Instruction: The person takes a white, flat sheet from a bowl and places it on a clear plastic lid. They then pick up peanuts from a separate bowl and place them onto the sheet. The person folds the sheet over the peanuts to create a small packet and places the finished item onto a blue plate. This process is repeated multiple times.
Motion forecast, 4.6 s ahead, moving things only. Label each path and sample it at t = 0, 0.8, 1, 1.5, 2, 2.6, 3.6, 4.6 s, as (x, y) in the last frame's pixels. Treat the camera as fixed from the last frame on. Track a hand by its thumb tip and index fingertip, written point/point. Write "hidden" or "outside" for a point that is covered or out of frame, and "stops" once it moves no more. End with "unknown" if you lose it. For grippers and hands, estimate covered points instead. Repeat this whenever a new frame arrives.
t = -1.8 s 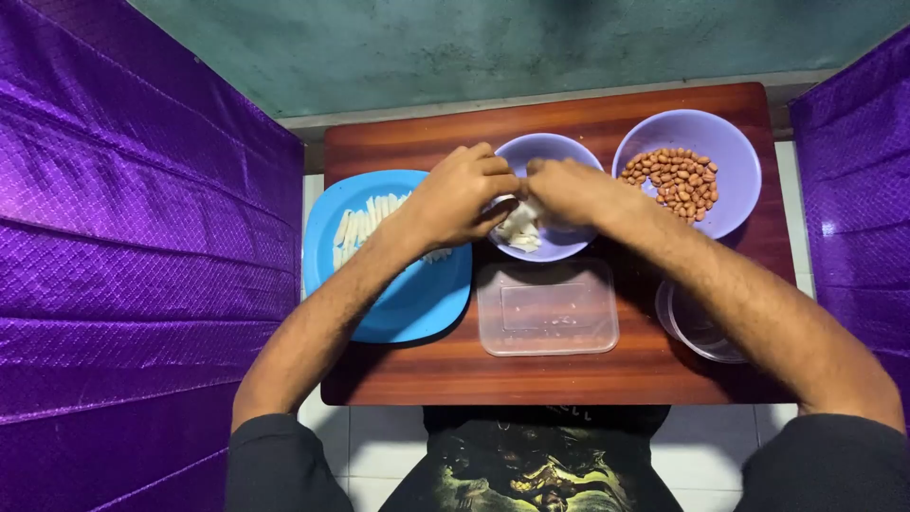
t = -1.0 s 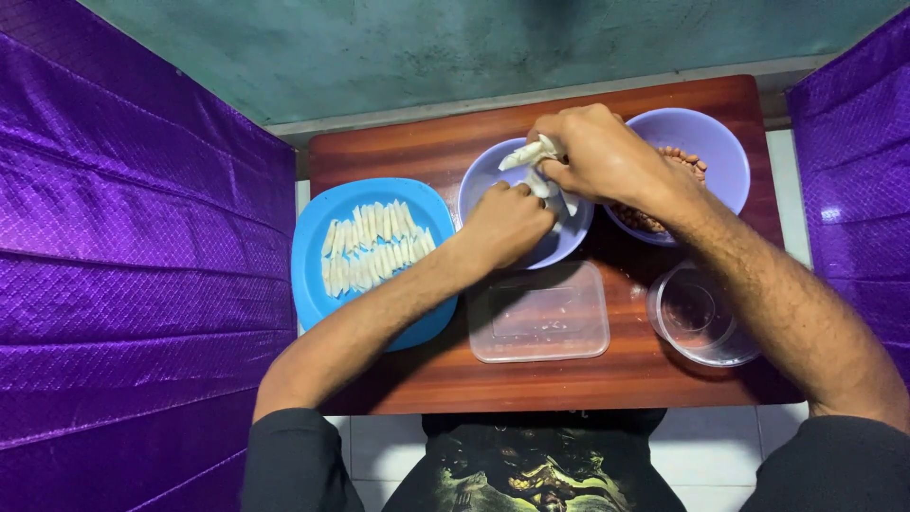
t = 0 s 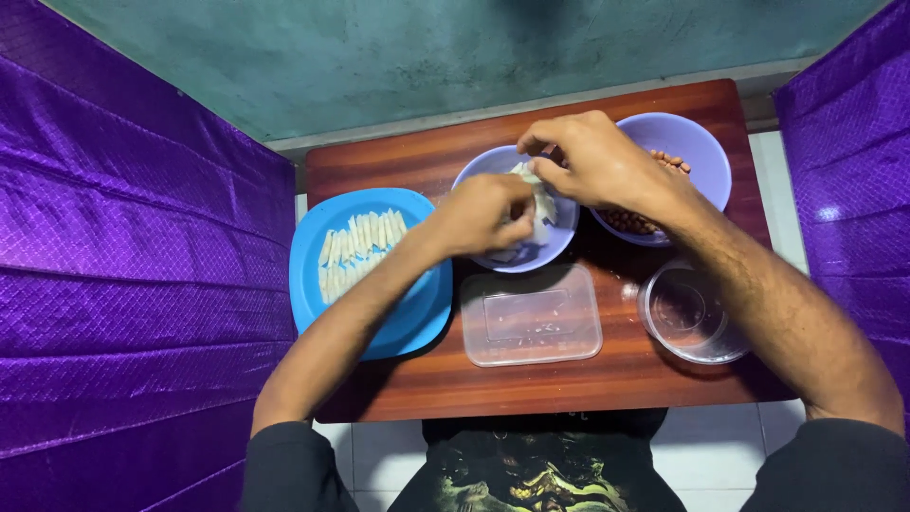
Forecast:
white square dough sheet: hidden (519, 229) (533, 239) (540, 277) (539, 303) (532, 310) (532, 312) (542, 329)
left hand: (531, 225)/(527, 214) (501, 223)/(507, 219) (517, 255)/(523, 251) (534, 304)/(520, 291) (529, 286)/(527, 279) (524, 294)/(530, 283) (538, 305)/(539, 285) (543, 316)/(538, 298)
right hand: (534, 163)/(527, 151) (536, 235)/(529, 236) (550, 245)/(527, 237) (545, 285)/(543, 233) (545, 289)/(538, 283) (549, 309)/(540, 308) (549, 309)/(540, 308) (554, 316)/(548, 303)

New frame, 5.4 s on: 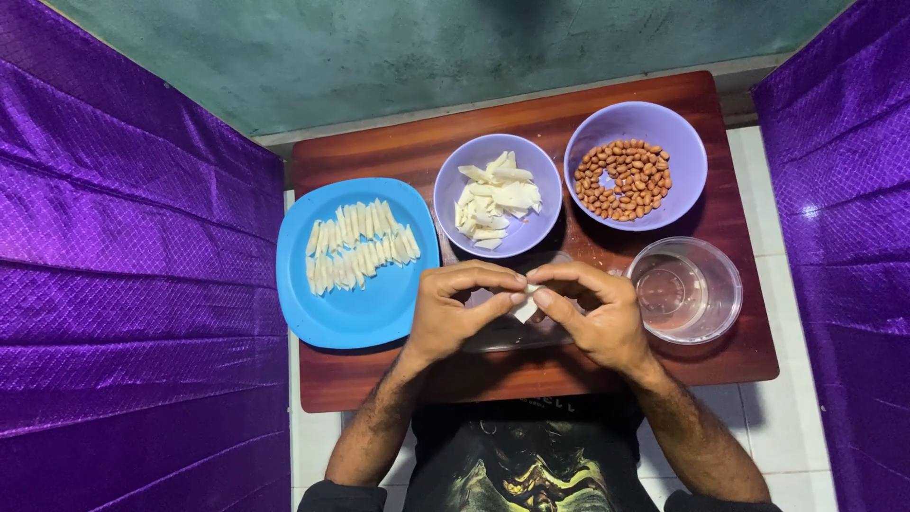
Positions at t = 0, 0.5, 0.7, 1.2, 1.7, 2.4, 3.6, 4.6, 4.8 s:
left hand: (523, 296)/(523, 285) (521, 296)/(517, 283) (521, 297)/(518, 286) (518, 297)/(513, 286) (519, 299)/(510, 280) (516, 296)/(513, 275) (522, 332)/(521, 333) (534, 360)/(526, 325) (536, 341)/(529, 317)
right hand: (539, 290)/(533, 270) (527, 294)/(525, 281) (525, 296)/(523, 277) (527, 304)/(528, 271) (529, 302)/(528, 292) (532, 308)/(533, 273) (531, 306)/(527, 264) (537, 334)/(534, 312) (537, 325)/(538, 304)

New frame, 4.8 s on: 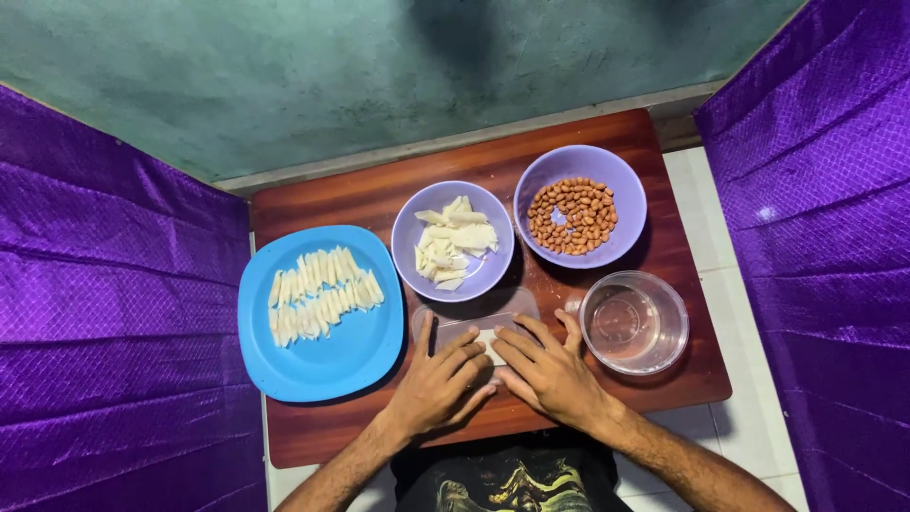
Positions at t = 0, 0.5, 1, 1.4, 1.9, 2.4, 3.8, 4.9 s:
white square dough sheet: (491, 346) (491, 365) (480, 336) (476, 335) (478, 335) (473, 349) (489, 345) (485, 347)
left hand: (496, 385)/(488, 361) (482, 370)/(481, 352) (470, 345)/(472, 332) (459, 371)/(476, 342) (473, 349)/(473, 343) (469, 349)/(469, 344) (498, 357)/(486, 344) (554, 194)/(555, 194)
right hand: (497, 367)/(497, 347) (500, 360)/(495, 354) (497, 361)/(487, 353) (506, 360)/(483, 351) (486, 340)/(487, 327) (488, 352)/(484, 346) (504, 363)/(505, 356) (587, 222)/(584, 220)

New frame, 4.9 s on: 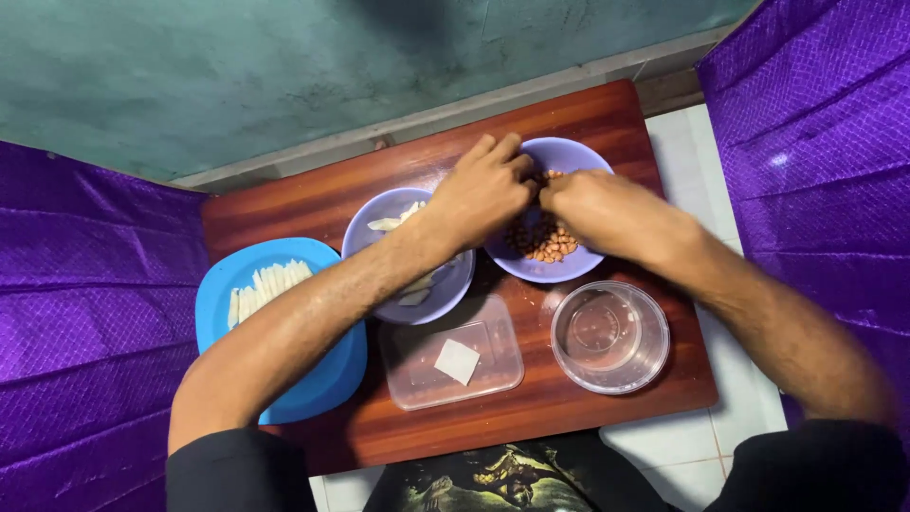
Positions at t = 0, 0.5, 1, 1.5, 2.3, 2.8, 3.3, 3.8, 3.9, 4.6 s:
left hand: (525, 190)/(527, 189) (531, 227)/(534, 215) (521, 212)/(530, 191) (532, 222)/(537, 197) (506, 195)/(520, 175) (559, 253)/(550, 226) (522, 194)/(522, 195) (533, 226)/(534, 227) (530, 200)/(531, 199) (518, 193)/(515, 197)
right hand: (566, 217)/(562, 214) (585, 209)/(577, 199) (577, 197)/(556, 182) (567, 203)/(559, 185) (549, 207)/(545, 205) (597, 179)/(591, 183) (589, 190)/(594, 187) (594, 203)/(585, 201) (591, 200)/(587, 203) (557, 206)/(555, 207)

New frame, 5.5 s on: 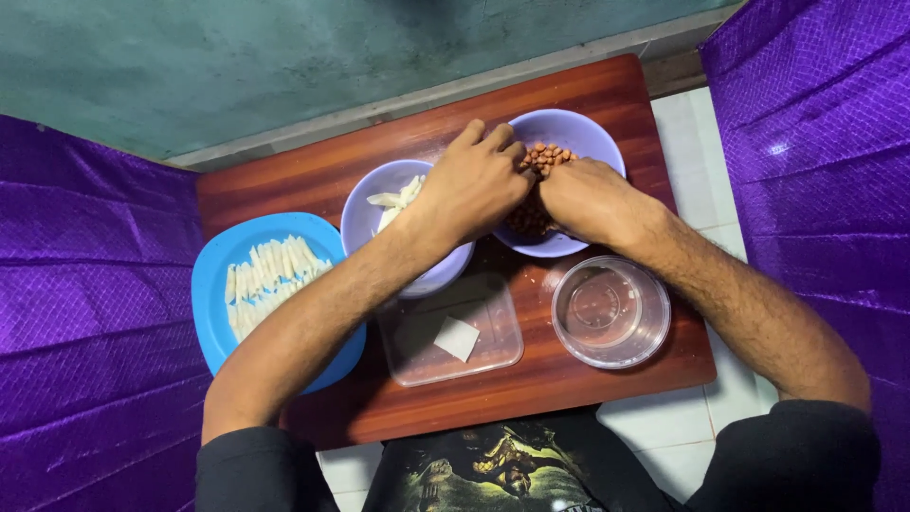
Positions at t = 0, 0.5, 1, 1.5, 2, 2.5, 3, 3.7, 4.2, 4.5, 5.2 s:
white square dough sheet: (456, 338) (457, 338) (457, 337) (458, 331) (460, 332) (457, 332) (453, 327) stops
left hand: (517, 177)/(519, 177) (473, 337)/(475, 332) (466, 368)/(457, 358) (459, 363)/(454, 357) (456, 363)/(454, 361) (453, 364)/(451, 358) (451, 359)/(448, 350) stops
right hand: (553, 220)/(558, 207) (548, 209)/(555, 197) (485, 358)/(468, 355) (468, 355)/(463, 349) (470, 362)/(468, 356) (467, 362)/(467, 355) (461, 354)/(460, 345) stops

